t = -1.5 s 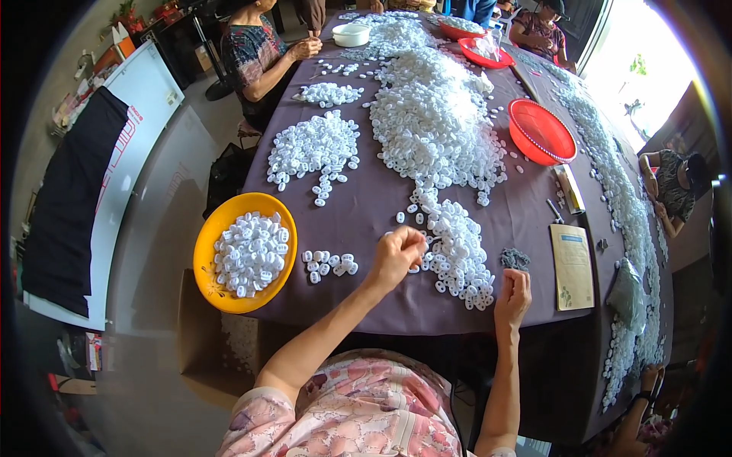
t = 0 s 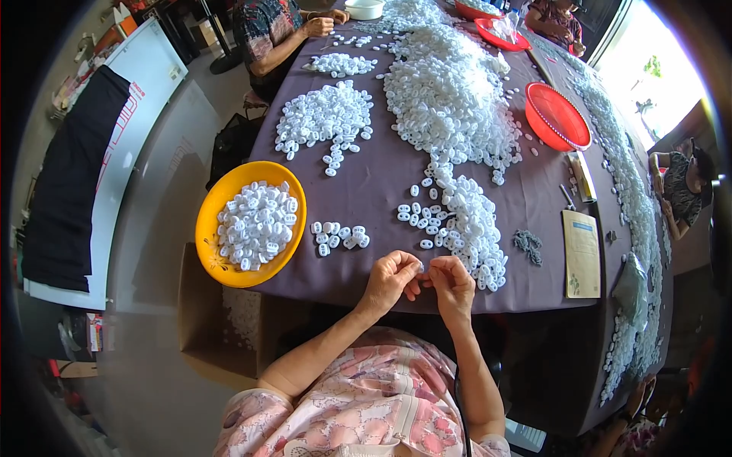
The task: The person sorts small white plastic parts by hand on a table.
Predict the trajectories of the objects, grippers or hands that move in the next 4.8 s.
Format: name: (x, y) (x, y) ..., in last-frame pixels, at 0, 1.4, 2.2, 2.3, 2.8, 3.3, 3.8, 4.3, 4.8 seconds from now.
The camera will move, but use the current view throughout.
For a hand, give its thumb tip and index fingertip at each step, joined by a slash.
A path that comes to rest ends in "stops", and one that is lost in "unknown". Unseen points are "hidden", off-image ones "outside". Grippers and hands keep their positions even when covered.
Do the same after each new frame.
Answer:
small white plastic insert: (420, 267) (422, 271) (424, 268) (423, 269) (425, 270) (410, 251) (411, 255) stops
left hand: (419, 262)/(419, 266) (423, 270)/(424, 273) (421, 264)/(423, 269) (421, 264)/(423, 268) (423, 268)/(427, 271) (409, 249)/(410, 251) (410, 251)/(411, 254) (410, 251)/(412, 255) (416, 257)/(414, 260)
right hand: (433, 269)/(432, 266) (427, 274)/(431, 272) (429, 274)/(431, 267) (430, 273)/(431, 267) (430, 272)/(431, 270) (431, 247)/(432, 241) (428, 253)/(429, 249) (424, 261)/(421, 253) (429, 255)/(424, 249)

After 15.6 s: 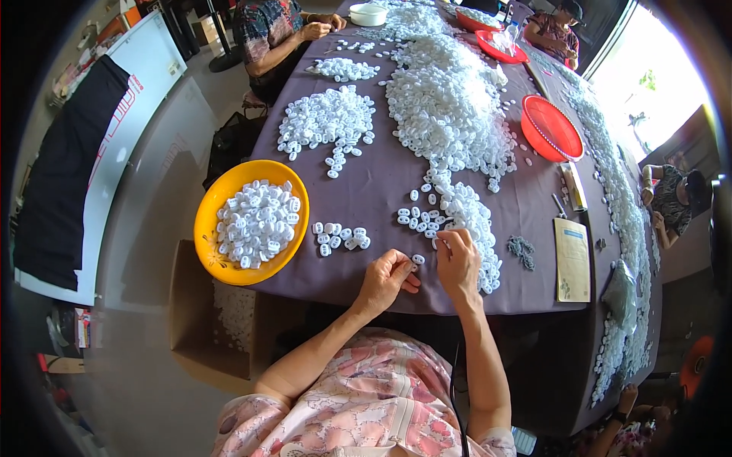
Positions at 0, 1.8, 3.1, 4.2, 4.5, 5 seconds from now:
white oval two-hole plastic shell: (437, 241) (419, 269) (418, 257) stops
right hand: (442, 240)/(442, 235) (427, 265)/(426, 255) (425, 261)/(422, 252) stops

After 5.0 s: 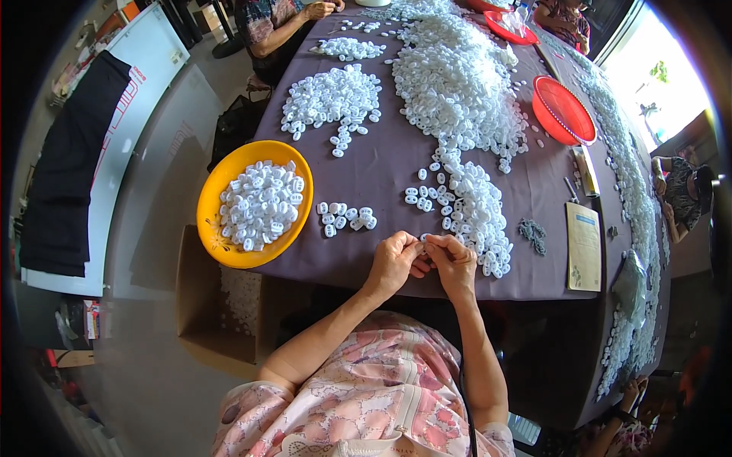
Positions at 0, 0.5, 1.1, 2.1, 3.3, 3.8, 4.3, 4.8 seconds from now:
left hand: (421, 241)/(422, 247) (423, 240)/(422, 249) (419, 237)/(420, 248) (417, 243)/(417, 249) (407, 237)/(411, 244) (362, 229)/(358, 237) (354, 220)/(340, 228) (358, 225)/(344, 231)
right hand: (428, 246)/(428, 239) (422, 257)/(426, 237) (418, 254)/(423, 238) (418, 254)/(422, 242) (432, 259)/(434, 246) (533, 247)/(533, 246) (518, 235)/(520, 235) (519, 233)/(522, 235)

